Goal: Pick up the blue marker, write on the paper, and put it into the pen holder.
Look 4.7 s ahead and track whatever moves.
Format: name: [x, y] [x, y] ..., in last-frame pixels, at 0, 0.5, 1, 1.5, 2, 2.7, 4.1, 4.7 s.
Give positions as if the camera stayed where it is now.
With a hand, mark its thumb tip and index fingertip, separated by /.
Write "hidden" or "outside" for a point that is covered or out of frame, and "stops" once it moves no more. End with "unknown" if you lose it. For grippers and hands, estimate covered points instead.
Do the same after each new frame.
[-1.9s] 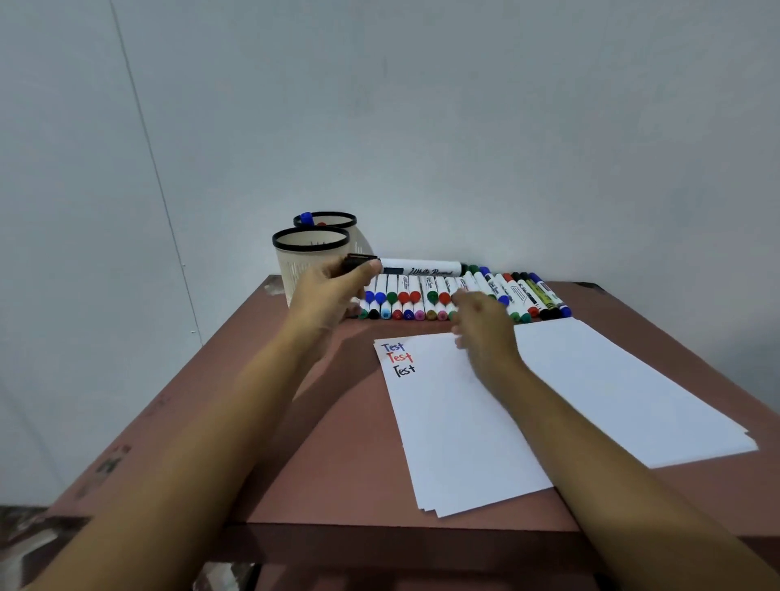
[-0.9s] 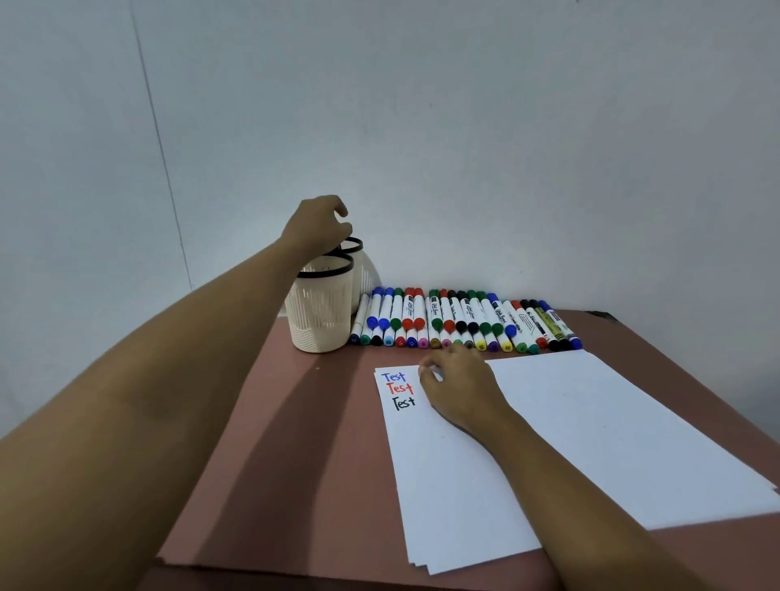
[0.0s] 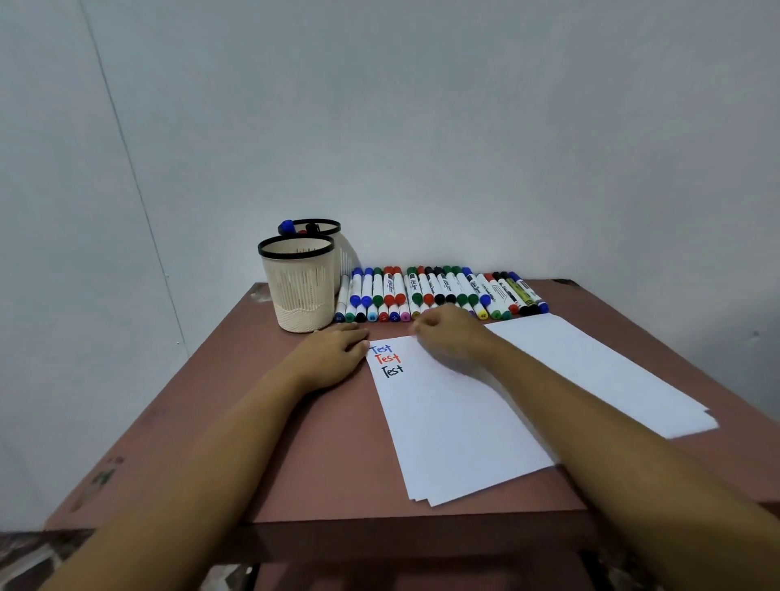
blue-capped whiteboard marker: [475, 285] [475, 285] [468, 258] [398, 314] [406, 314] [411, 308] [425, 329] [425, 330]
left hand: [369, 338]/[371, 324] [370, 338]/[372, 324] [367, 325]/[368, 307] [382, 329]/[376, 330] [395, 330]/[387, 328] [392, 319]/[386, 312] [366, 335]/[358, 324] [367, 336]/[360, 326]
right hand: [415, 324]/[409, 332] [490, 292]/[493, 301] [493, 261]/[495, 259] [423, 295]/[420, 283] [404, 295]/[400, 316] [417, 287]/[414, 306] [394, 345]/[407, 347] [398, 343]/[413, 347]

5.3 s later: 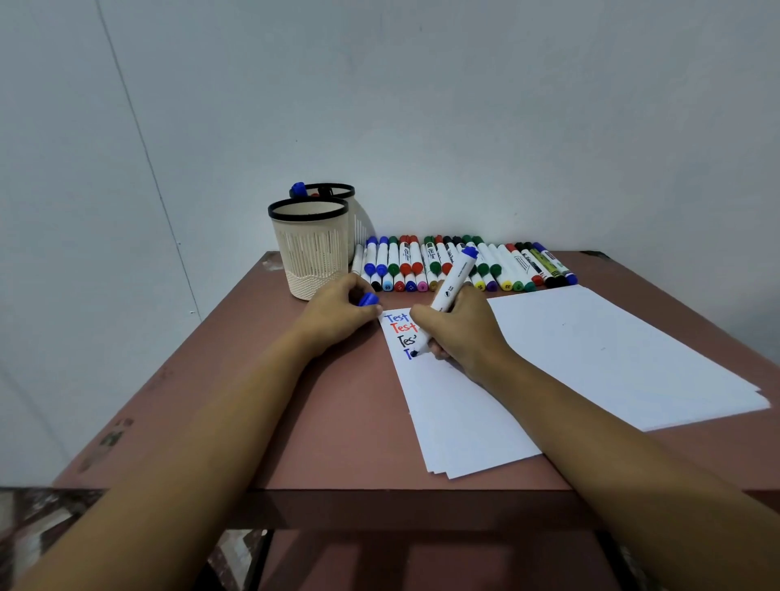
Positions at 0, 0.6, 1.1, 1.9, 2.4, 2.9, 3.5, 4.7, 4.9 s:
blue-capped whiteboard marker: [446, 297] [450, 294] [453, 292] [477, 278] [466, 272] [445, 277] [441, 268] [339, 185] [329, 186]
left hand: [383, 304]/[376, 294] [382, 304]/[376, 294] [383, 304]/[375, 293] [390, 293]/[389, 276] [410, 302]/[407, 286] [417, 298]/[412, 301] [405, 274]/[405, 280] [329, 172]/[319, 154] [342, 155]/[341, 148]
right hand: [417, 311]/[432, 314] [422, 308]/[439, 313] [428, 303]/[444, 310] [435, 269]/[443, 286] [434, 269]/[431, 272] [416, 269]/[420, 290] [423, 252]/[422, 273] [427, 298]/[424, 302] [426, 299]/[422, 301]

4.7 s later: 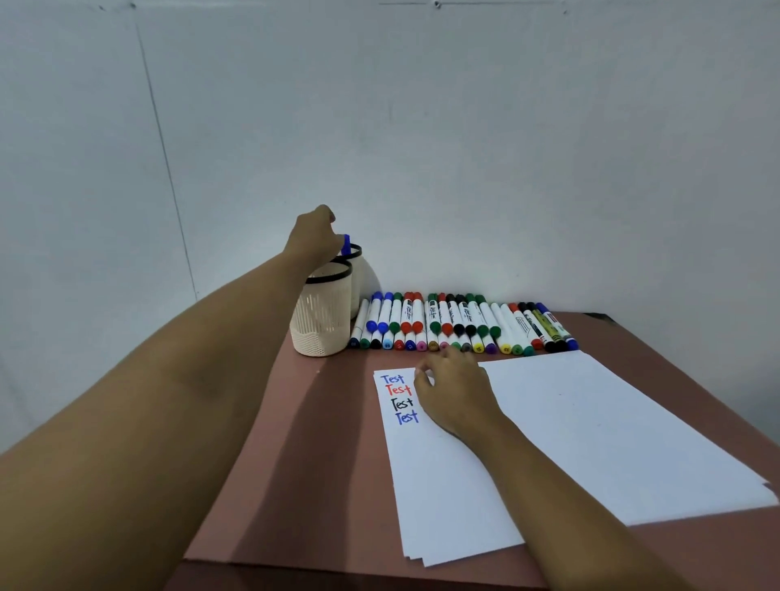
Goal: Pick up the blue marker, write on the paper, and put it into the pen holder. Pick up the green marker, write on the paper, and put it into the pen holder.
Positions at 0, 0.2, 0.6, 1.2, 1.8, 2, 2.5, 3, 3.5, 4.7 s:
blue-capped whiteboard marker: [345, 249] [336, 249] [317, 250] stops
green-capped whiteboard marker: [487, 314] [487, 314] [487, 314] [487, 314] [496, 312] [483, 304] [422, 355] [435, 350] [433, 350] [455, 365]
left hand: [337, 236]/[329, 219] [348, 223]/[349, 215] [387, 352]/[386, 345] [392, 369]/[393, 355] [389, 367]/[393, 358] [388, 357]/[388, 335] [394, 367]/[388, 370] [421, 361]/[405, 372] [429, 361]/[409, 382] [383, 352]/[374, 328]
right hand: [423, 361]/[422, 363] [422, 361]/[419, 362] [422, 363]/[422, 362] [482, 325]/[483, 340] [512, 315]/[515, 317] [502, 300]/[499, 305] [453, 346]/[442, 335] [425, 336]/[423, 366] [427, 334]/[424, 359] [413, 383]/[425, 384]

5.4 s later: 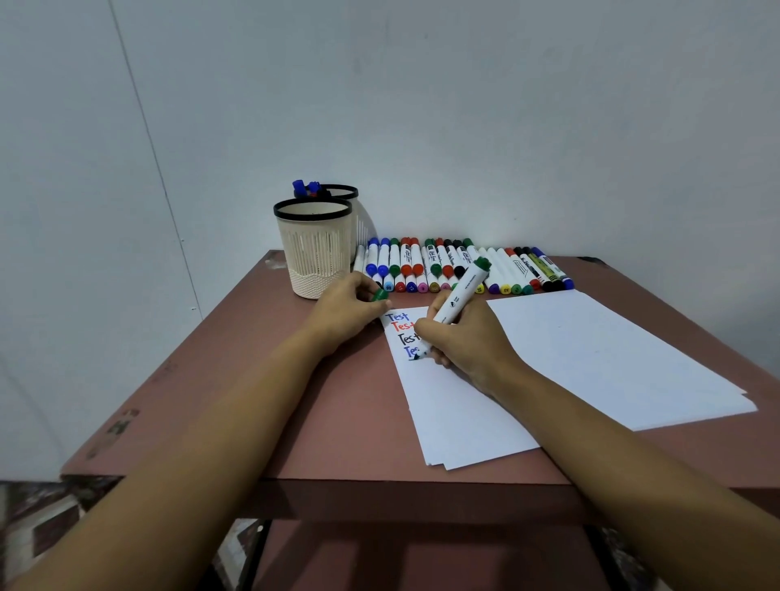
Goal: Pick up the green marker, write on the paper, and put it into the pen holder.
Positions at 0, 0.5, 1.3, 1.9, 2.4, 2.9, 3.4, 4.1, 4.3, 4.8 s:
green-capped whiteboard marker: [456, 303] [452, 307] [464, 299] [465, 301] [465, 299] [478, 292] [488, 277] [466, 282] [465, 283] [449, 270]
left hand: [392, 298]/[381, 288] [392, 299]/[382, 288] [392, 300]/[382, 289] [392, 300]/[382, 289] [392, 300]/[382, 289] [391, 297]/[384, 286] [416, 298]/[419, 279] [424, 290]/[427, 287] [423, 291]/[428, 295] [417, 276]/[417, 281]
right hand: [418, 326]/[428, 324] [415, 326]/[430, 330] [424, 317]/[438, 322] [423, 318]/[435, 321] [430, 312]/[443, 321] [436, 300]/[448, 307] [456, 272]/[452, 275] [436, 269]/[435, 289] [435, 272]/[432, 287] [460, 252]/[450, 270]

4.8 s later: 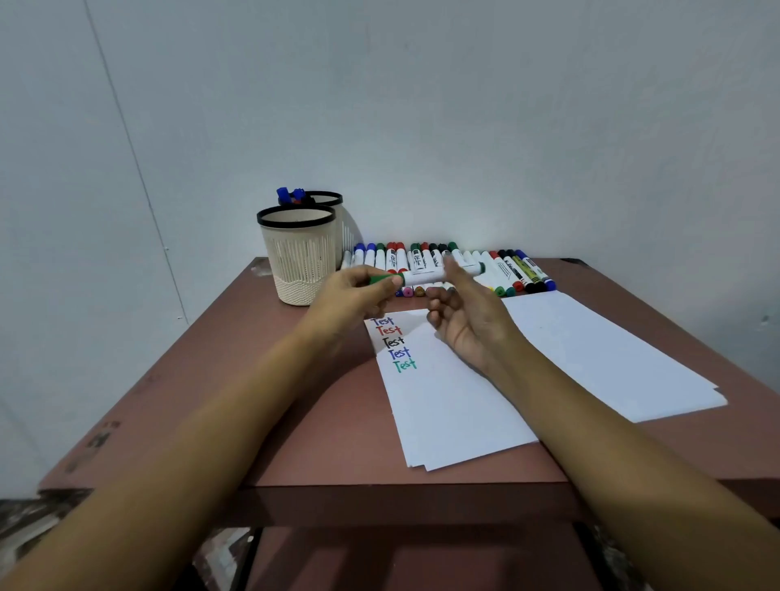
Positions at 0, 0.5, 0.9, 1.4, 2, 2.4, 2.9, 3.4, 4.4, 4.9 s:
green-capped whiteboard marker: [425, 275] [339, 179] [309, 158] [309, 193] stops
green-capped whiteboard marker: hidden [461, 259] [461, 259] [461, 259] [461, 259] [461, 259] [472, 252] [422, 297] [428, 294] [429, 290]
left hand: [400, 281]/[400, 286] [329, 151]/[319, 158] [303, 136]/[292, 140] [327, 157]/[331, 155] [373, 309]/[377, 303] [374, 310]/[377, 299] [372, 304]/[377, 300] [391, 319]/[384, 281] [420, 309]/[400, 317] [411, 303]/[398, 312]
right hand: [441, 257]/[433, 274] [422, 319]/[427, 328] [420, 317]/[421, 307] [419, 317]/[419, 304] [414, 318]/[419, 314] [482, 265]/[482, 273] [486, 250]/[491, 251] [456, 282]/[446, 289] [419, 277]/[420, 298] [420, 275]/[417, 292]

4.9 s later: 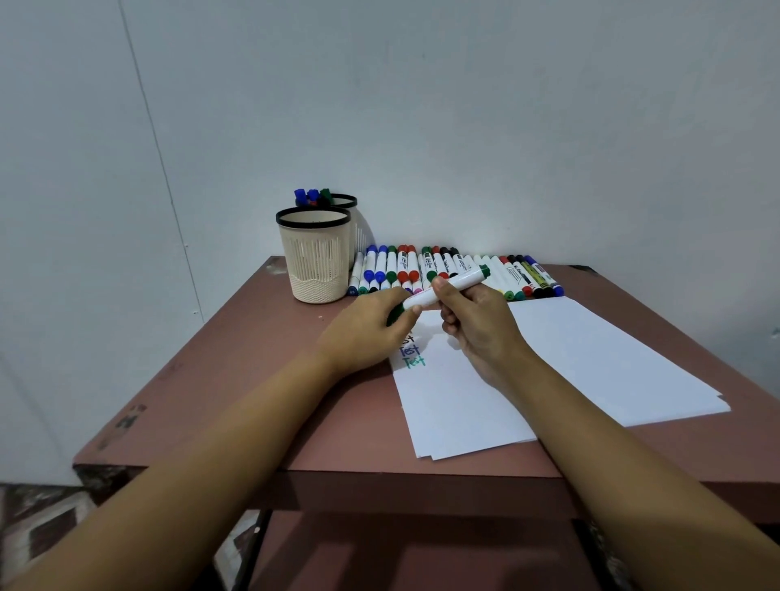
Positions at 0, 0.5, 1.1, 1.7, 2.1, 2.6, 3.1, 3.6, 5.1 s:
green-capped whiteboard marker: [440, 291] [441, 288] [477, 305] [451, 317] [454, 316] [463, 309] [449, 316] [456, 311] [457, 307]
left hand: [422, 303]/[409, 312] [425, 302]/[422, 308] [366, 296]/[383, 282] [385, 309]/[382, 286] [384, 310]/[382, 291] [383, 310]/[382, 292] [383, 310]/[384, 299] stops
right hand: [432, 277]/[428, 293] [436, 275]/[430, 292] [423, 294]/[437, 308] [407, 335]/[422, 347] [411, 335]/[429, 343] [413, 317]/[431, 330] [411, 340]/[424, 343] [414, 333]/[426, 339] [421, 325]/[432, 331]

